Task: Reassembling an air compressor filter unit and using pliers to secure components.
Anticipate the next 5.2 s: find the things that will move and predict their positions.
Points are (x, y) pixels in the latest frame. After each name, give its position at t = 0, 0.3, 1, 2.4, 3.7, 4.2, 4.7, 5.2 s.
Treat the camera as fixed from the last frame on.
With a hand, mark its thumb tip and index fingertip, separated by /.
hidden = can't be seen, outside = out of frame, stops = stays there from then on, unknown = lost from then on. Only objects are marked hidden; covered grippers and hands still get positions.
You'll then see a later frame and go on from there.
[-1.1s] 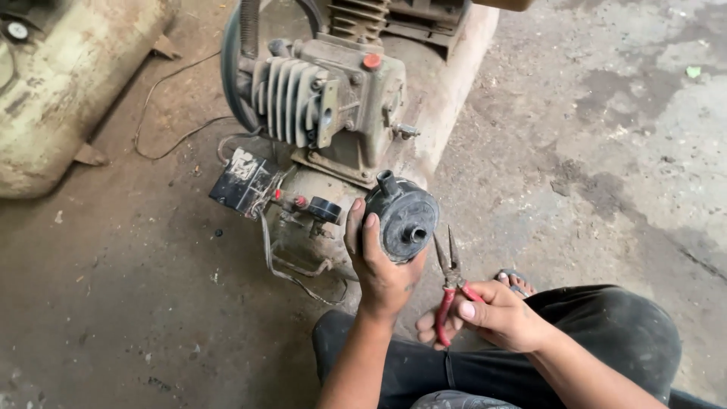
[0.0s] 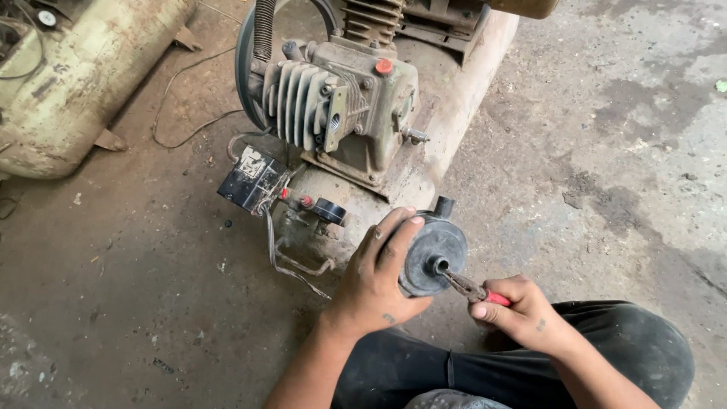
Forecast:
round black air filter housing: (432, 253) (413, 246) (390, 272) (378, 289) (381, 250) (374, 246) (354, 321) (379, 326)
red-handled needle-nose pliers: (477, 293) (522, 233) (460, 271) (445, 324) (465, 264) (481, 243) (456, 265) (400, 293)
left hand: (437, 282)/(414, 221) (425, 273)/(391, 214) (398, 312)/(391, 239) (318, 312)/(389, 230) (396, 281)/(369, 214) (364, 264)/(367, 211) (361, 343)/(348, 284) (355, 307)/(367, 306)
right hand: (473, 307)/(498, 319) (508, 253)/(501, 264) (470, 286)/(476, 270) (460, 324)/(479, 323) (457, 275)/(482, 274) (471, 265)/(475, 295) (458, 276)/(477, 276) (394, 290)/(410, 294)

